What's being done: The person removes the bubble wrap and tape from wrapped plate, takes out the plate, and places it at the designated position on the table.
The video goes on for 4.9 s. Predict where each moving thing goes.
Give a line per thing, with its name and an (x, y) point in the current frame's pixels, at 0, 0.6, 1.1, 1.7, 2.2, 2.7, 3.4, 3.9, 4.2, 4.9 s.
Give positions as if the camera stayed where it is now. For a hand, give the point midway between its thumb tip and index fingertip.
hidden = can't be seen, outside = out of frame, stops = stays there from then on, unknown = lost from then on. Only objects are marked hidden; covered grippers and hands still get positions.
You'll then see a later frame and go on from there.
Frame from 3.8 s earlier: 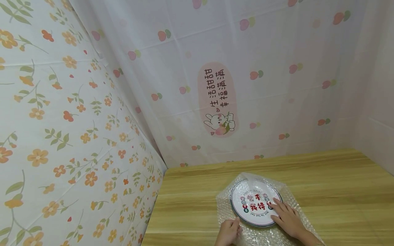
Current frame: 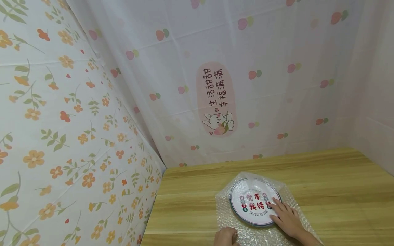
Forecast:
left hand: (240, 241) (241, 235) (243, 232) (243, 225) (242, 221) (241, 217) (244, 216) stops

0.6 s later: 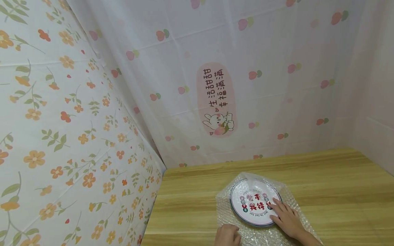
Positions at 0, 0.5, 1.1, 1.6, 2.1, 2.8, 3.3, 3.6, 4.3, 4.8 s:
left hand: (241, 235) (243, 232) (243, 225) (242, 221) (241, 217) (244, 216) stops

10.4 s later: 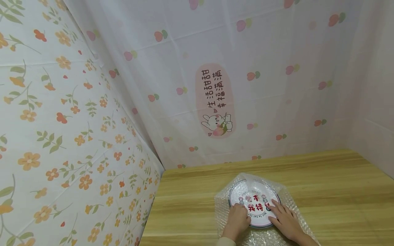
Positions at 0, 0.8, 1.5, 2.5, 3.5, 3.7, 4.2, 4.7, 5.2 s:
left hand: (248, 220) (242, 211) (235, 206) (233, 204) (242, 204) (242, 201) (245, 205) stops

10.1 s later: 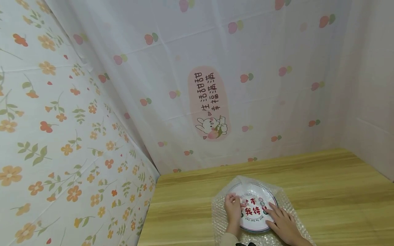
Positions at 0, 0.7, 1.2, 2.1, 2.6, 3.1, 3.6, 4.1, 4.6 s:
left hand: (240, 197) (237, 195) (236, 193) (240, 193) (242, 193) (236, 190) (231, 188) (224, 186) (222, 186)

